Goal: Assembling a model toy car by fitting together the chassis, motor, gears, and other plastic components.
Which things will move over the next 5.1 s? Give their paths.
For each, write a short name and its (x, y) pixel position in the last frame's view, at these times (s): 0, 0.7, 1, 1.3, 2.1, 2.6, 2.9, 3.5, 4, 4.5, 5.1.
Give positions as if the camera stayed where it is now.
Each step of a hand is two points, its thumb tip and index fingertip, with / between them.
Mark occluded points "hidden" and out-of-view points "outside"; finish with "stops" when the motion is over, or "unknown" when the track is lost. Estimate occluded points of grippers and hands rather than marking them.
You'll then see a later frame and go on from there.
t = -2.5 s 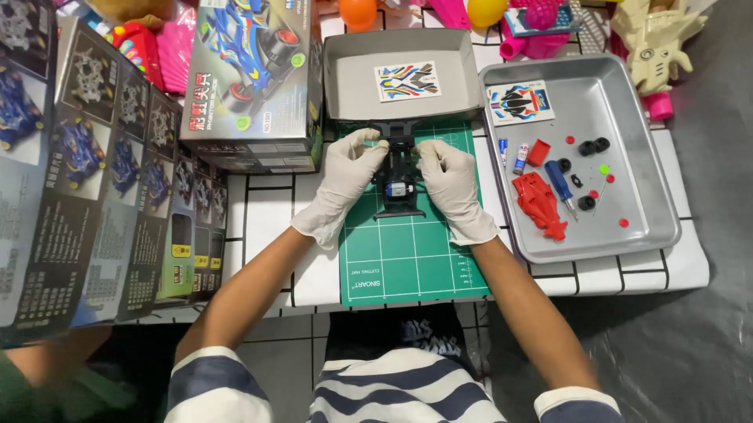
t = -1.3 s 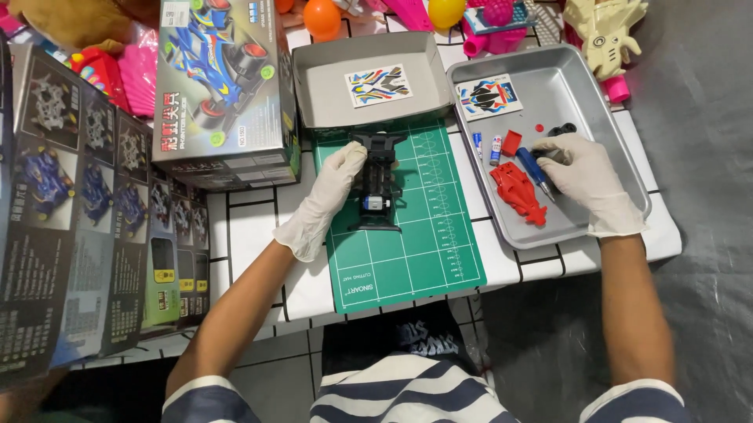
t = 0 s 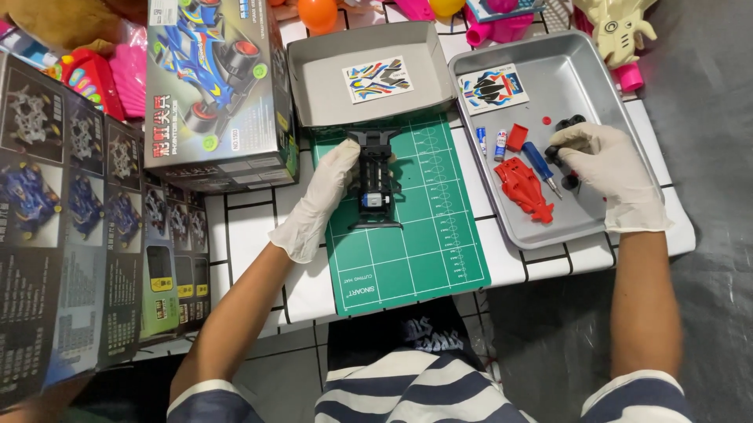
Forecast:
black toy wheel: (569, 182) (569, 182) (569, 182) (569, 182) (572, 183) (623, 153) hidden hidden hidden hidden (407, 170)
thin metal axle: hidden hidden hidden hidden hidden (626, 214) hidden hidden hidden hidden (397, 179)
left hand: (356, 147)/(366, 156) (355, 152)/(357, 140) (356, 151)/(349, 167) (358, 149)/(357, 162) (357, 147)/(345, 164) (360, 149)/(354, 162) (358, 150)/(353, 162) (354, 157)/(351, 155) (374, 165)/(361, 178) (391, 185)/(388, 201) (382, 178)/(388, 182)
right hand: (561, 152)/(548, 143) (580, 147)/(566, 133) (627, 145)/(607, 137) (597, 167)/(599, 182) (573, 194)/(567, 175) (615, 167)/(612, 133) (604, 167)/(603, 174) (580, 194)/(575, 197) (592, 187)/(588, 185) (391, 209)/(395, 215) (394, 178)/(403, 159)

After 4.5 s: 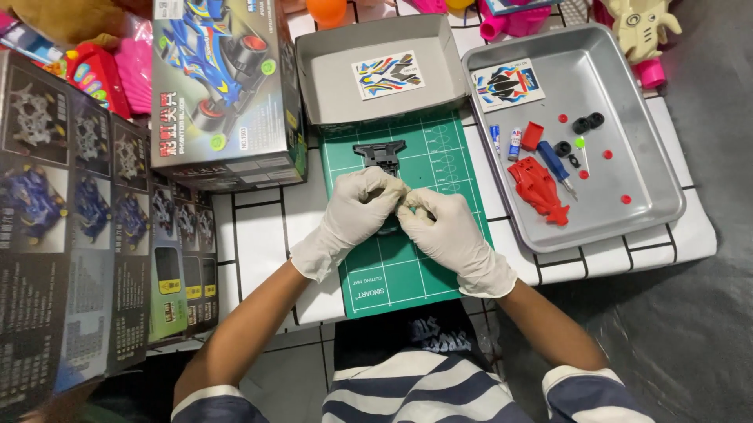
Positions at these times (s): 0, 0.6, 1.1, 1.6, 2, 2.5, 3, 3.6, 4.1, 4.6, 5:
black toy car chassis with motor: (384, 174) (384, 174) (384, 174) (384, 174) (384, 174) (384, 174) (384, 174) (384, 174) (389, 193) (402, 218) (390, 199)
black toy wheel: hidden (419, 168) (415, 166) (414, 166) (413, 166) (412, 168) (410, 170) (405, 175) (466, 156) hidden hidden
thin metal axle: hidden (406, 176) (407, 176) (407, 177) (407, 177) (406, 178) hidden hidden (467, 174) (437, 197) (413, 216)
left hand: (403, 183)/(400, 200) (394, 176)/(399, 180) (398, 175)/(399, 180) (397, 179)/(398, 184) (397, 178)/(398, 185) (396, 181)/(399, 187) (399, 186)/(401, 193) (402, 183)/(402, 194) (363, 196)/(407, 173) (410, 250)/(409, 187) (405, 219)/(384, 182)
right hand: (402, 208)/(407, 213) (405, 176)/(415, 156) (417, 171)/(418, 150) (410, 174)/(413, 154) (411, 175)/(413, 157) (410, 175)/(411, 156) (406, 179)/(409, 158) (399, 182)/(402, 163) (457, 164)/(468, 137) (456, 210)/(452, 195) (425, 240)/(419, 240)

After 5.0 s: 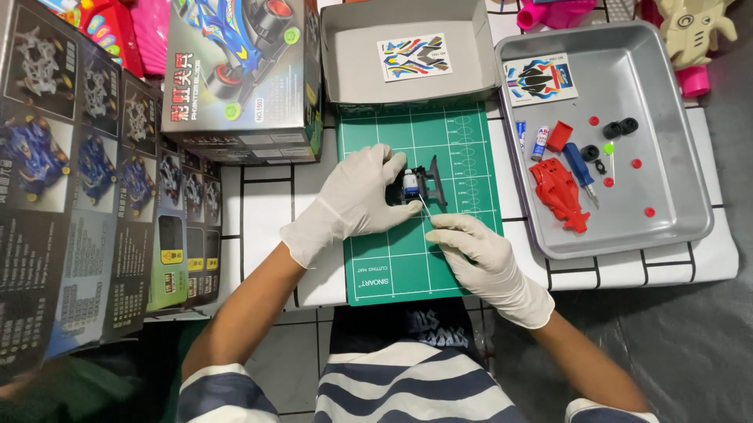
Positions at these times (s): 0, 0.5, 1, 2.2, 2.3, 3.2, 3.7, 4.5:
black toy car chassis with motor: (402, 188) (403, 185) (406, 184) (411, 176) stops
thin metal axle: (425, 208) (427, 206) (421, 189) stops
small green gear: (608, 148) (608, 148) (608, 148) hidden hidden (555, 126) (421, 156) (421, 160)
left hand: (416, 211)/(398, 170) (415, 205)/(395, 169) (419, 213)/(400, 155) (409, 203)/(407, 153) (408, 202)/(406, 153) (413, 185)/(406, 152) (410, 193)/(407, 150) (410, 193)/(407, 150)
right hand: (436, 234)/(429, 234) (438, 230)/(429, 230) (429, 212)/(413, 207) (612, 153)/(611, 167) (609, 159)/(606, 152) (567, 133)/(558, 124) (426, 156)/(421, 152) (426, 156)/(420, 154)

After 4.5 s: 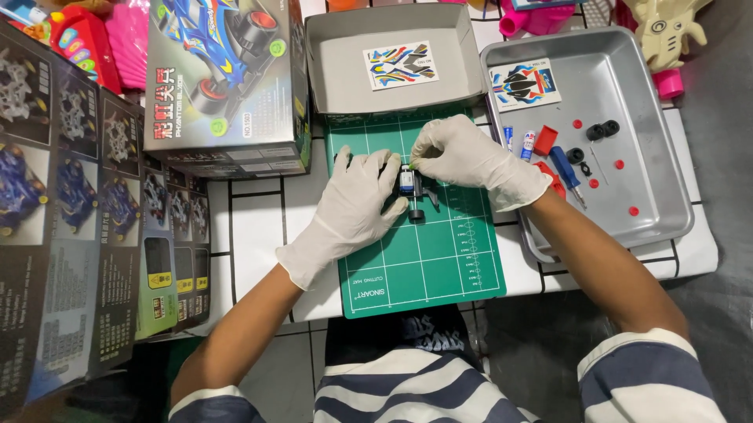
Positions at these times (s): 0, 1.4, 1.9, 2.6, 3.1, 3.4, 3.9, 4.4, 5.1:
black toy wheel: (416, 216) (420, 215) (420, 214) (424, 213) (425, 210) (428, 207) (428, 205) (428, 206) (425, 201)
left hand: (403, 199)/(398, 157) (401, 186)/(417, 162) (400, 192)/(410, 162) (406, 222)/(399, 163) (415, 222)/(403, 164) (412, 214)/(399, 162) (414, 218)/(400, 165) (415, 221)/(402, 168) (413, 223)/(394, 145)
right hand: (418, 162)/(411, 160) (419, 216)/(415, 206) (422, 215)/(419, 204) (416, 218)/(428, 201) (416, 213)/(430, 205) (419, 213)/(434, 202) (419, 212)/(436, 205) (419, 214)/(432, 209) (415, 210)/(431, 201)

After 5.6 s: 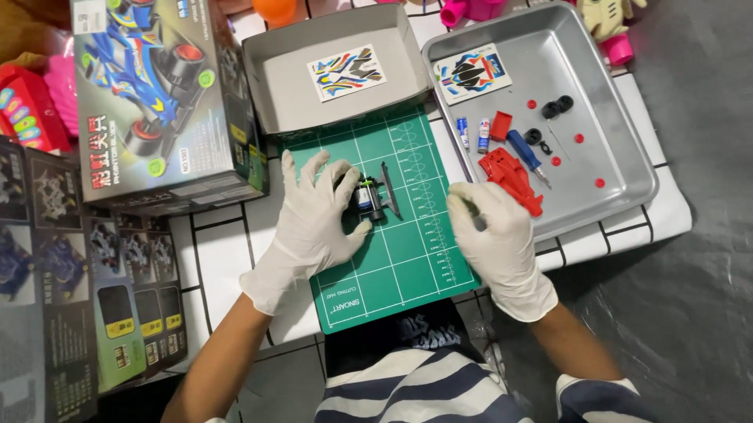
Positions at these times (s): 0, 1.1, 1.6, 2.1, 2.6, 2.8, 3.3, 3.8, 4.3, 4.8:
black toy wheel: (533, 136) (523, 144) (448, 139) (381, 174) (382, 169) (381, 170) stops
left hand: (369, 226)/(357, 172) (378, 211)/(366, 162) (380, 209)/(373, 167) (382, 211)/(376, 171) (384, 209)/(371, 164) (385, 212)/(373, 161) (380, 222)/(370, 163) (385, 227)/(369, 166) (391, 226)/(368, 169) (390, 238)/(365, 156)
right hand: (449, 197)/(448, 190) (526, 147)/(523, 138) (441, 147)/(449, 129) (382, 171)/(379, 160) stops

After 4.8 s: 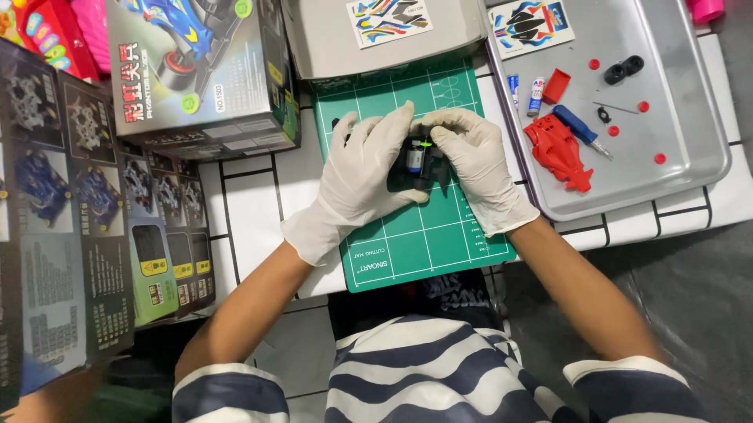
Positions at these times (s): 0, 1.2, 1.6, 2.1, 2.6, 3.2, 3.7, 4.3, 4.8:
black toy car chassis with motor: (408, 160) (392, 157) (391, 157) (391, 152) (394, 152) (394, 151) (400, 144) (398, 153) (398, 152)
black toy wheel: (420, 184) (410, 181) (413, 180) (415, 173) (418, 174) (418, 172) (424, 164) stops
black toy wheel: (422, 132) hidden (404, 127) hidden hidden hidden (416, 113) (412, 122) (414, 123)
small green gear: (421, 143) (407, 140) (412, 139) (405, 133) (408, 133) (408, 132) (415, 124) (413, 132) (414, 134)
thin metal axle: (615, 108) (615, 108) (615, 108) (615, 108) (615, 108) (615, 108) (615, 108) (615, 108) (599, 108)
left hand: (425, 201)/(413, 107) (399, 200)/(392, 116) (397, 186)/(392, 112) (397, 175)/(391, 107) (402, 178)/(389, 110) (404, 173)/(386, 108) (388, 162)/(382, 114) (393, 179)/(381, 123) (397, 171)/(384, 119)
right hand: (424, 127)/(422, 115) (416, 181)/(400, 116) (397, 177)/(400, 106) (404, 162)/(396, 110) (408, 161)/(398, 118) (401, 165)/(395, 111) (422, 178)/(406, 85) (628, 106)/(618, 92) (616, 115)/(616, 110)

